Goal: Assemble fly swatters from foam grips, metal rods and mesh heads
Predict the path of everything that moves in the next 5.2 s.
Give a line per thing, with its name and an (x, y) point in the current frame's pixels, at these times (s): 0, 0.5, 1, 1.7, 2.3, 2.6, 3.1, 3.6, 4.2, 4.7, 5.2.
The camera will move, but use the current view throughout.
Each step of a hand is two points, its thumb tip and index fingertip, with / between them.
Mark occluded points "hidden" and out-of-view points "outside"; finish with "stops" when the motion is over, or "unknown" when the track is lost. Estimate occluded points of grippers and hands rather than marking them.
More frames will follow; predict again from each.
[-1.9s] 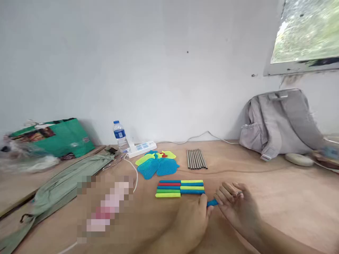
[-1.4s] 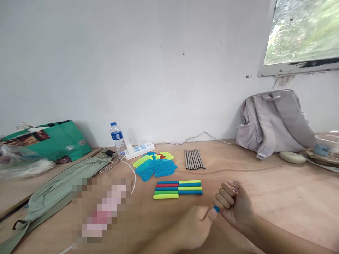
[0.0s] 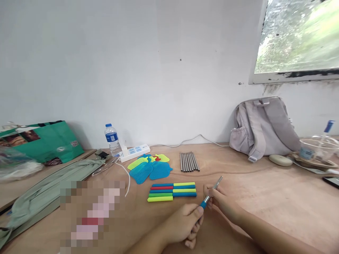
blue foam grip: (201, 207) (187, 208) (198, 223) (167, 239) (176, 233) (179, 231) (184, 232) (189, 193) (185, 199) stops
metal rod: (213, 189) (219, 203) (220, 212) (239, 166) (202, 159) (197, 161) stops
left hand: (204, 206)/(201, 222) (199, 213)/(203, 205) (210, 221)/(199, 236) (199, 220)/(181, 226) (197, 212)/(185, 218) (195, 211)/(188, 215) (190, 238)/(199, 214) (173, 187)/(178, 177) (152, 174)/(152, 173) (149, 172)/(149, 172) (146, 171)/(145, 174)
right hand: (204, 191)/(211, 200) (199, 197)/(210, 211) (200, 216)/(216, 228) (233, 163)/(238, 168) (205, 165)/(205, 162) (204, 163)/(203, 161) (204, 230)/(195, 238) (208, 201)/(201, 202) (202, 202)/(195, 203) (203, 191)/(200, 191) (237, 162)/(238, 164)

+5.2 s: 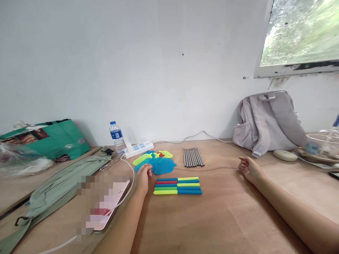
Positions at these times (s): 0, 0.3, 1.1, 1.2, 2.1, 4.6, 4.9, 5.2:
metal rod: (200, 157) (200, 157) (200, 157) (200, 157) (200, 157) (200, 157) (200, 157) (224, 157)
right hand: (240, 157)/(241, 159) (240, 157)/(242, 159) (234, 164)/(236, 158) (233, 163)/(234, 158) (202, 158)/(200, 159) unknown

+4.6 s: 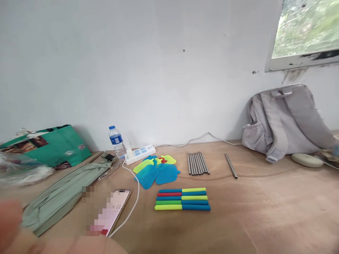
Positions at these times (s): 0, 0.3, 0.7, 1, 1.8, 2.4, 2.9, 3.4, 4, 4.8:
blue foam grip: (196, 207) (196, 207) (196, 207) (203, 209) (206, 214) (221, 205) (223, 204) (220, 202) (221, 208) (222, 176)
metal rod: (231, 166) (231, 166) (234, 163) (235, 160) (234, 162) (233, 159) (230, 171) (222, 178) (223, 184) (208, 164)

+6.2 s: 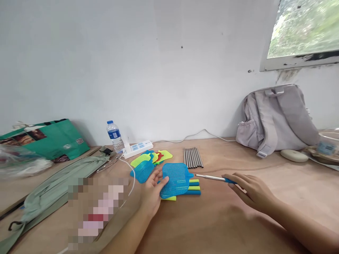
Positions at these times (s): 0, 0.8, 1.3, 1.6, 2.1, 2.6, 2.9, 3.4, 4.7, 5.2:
blue foam grip: (233, 182) (234, 183) (233, 184) (233, 184) (232, 185) (236, 190) (236, 193) (237, 198) (275, 174) (286, 182)
metal rod: (211, 177) (213, 181) (212, 182) (212, 182) (212, 187) (217, 195) (216, 197) (216, 201) (256, 165) (259, 164)
blue mesh swatter head: (175, 179) (178, 184) (178, 185) (178, 185) (177, 189) (180, 203) (181, 205) (180, 214) (233, 152) (237, 152)
left hand: (169, 175)/(163, 167) (173, 181)/(169, 172) (173, 182)/(169, 173) (173, 182)/(169, 173) (174, 184)/(170, 176) (183, 209)/(179, 192) (183, 213)/(182, 200) (183, 211)/(191, 210) (154, 175)/(158, 171) (164, 181)/(168, 180)
right hand: (231, 184)/(222, 177) (234, 187)/(224, 180) (233, 188)/(224, 183) (233, 188)/(224, 182) (234, 188)/(225, 184) (236, 194)/(227, 190) (233, 199)/(227, 197) (231, 202)/(230, 208) (263, 166)/(266, 171) (208, 172)/(205, 170)

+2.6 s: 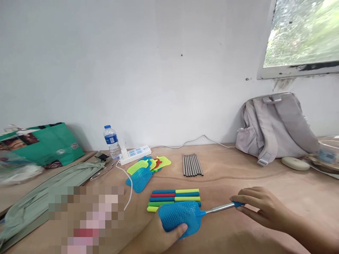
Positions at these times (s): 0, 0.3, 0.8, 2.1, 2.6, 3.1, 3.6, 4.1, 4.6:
blue foam grip: (240, 204) (241, 207) (242, 212) (280, 184) (293, 193) stops
metal rod: (220, 208) (220, 211) (220, 215) (259, 173) (263, 174) stops
blue mesh swatter head: (180, 218) (181, 221) (181, 231) (235, 160) (239, 160) stops
blue foam grip: (197, 204) (197, 204) (197, 204) (197, 204) (197, 204) (189, 204) (192, 208) (192, 206) (194, 211)
metal rod: (200, 164) (200, 164) (200, 164) (200, 164) (200, 164) (204, 166) (225, 182) (234, 189) (249, 215)
left hand: (183, 224)/(179, 204) (183, 229)/(182, 213) (183, 226)/(192, 225) (152, 184)/(156, 180) (163, 191)/(167, 190) (178, 210)/(186, 205) (186, 210)/(192, 208) (184, 211)/(192, 203) (184, 217)/(192, 211)
right hand: (240, 206)/(230, 202) (237, 212)/(230, 210) (236, 216)/(234, 222) (266, 175)/(270, 180) (210, 181)/(206, 178) (208, 173)/(211, 176) (221, 184)/(225, 181) (224, 192)/(225, 191) (233, 197)/(224, 208)

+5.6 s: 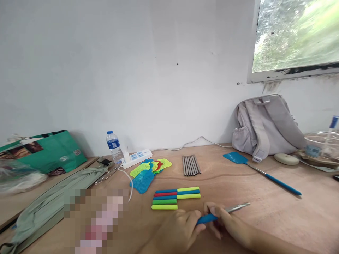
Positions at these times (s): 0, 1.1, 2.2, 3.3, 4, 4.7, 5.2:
blue foam grip: (204, 219) (201, 219) (225, 202) (224, 188) (226, 189) (228, 196) (230, 197)
metal rod: (233, 210) (224, 207) (204, 177) (203, 181) (208, 193) (210, 201) (214, 202)
blue mesh swatter head: (142, 181) (142, 181) (143, 178) (173, 194) (175, 201) (177, 211) (180, 214)
left hand: (203, 227)/(200, 224) (203, 227)/(197, 229) (146, 188)/(150, 174) (166, 182)/(160, 177) (168, 184)/(164, 179) (180, 209)/(177, 199) (188, 212)/(186, 213)
right hand: (210, 206)/(212, 220) (211, 199)/(219, 227) (212, 191)/(220, 196) (218, 189)/(209, 183) (223, 193)/(215, 190) (221, 201)/(215, 200) (219, 201)/(216, 200)

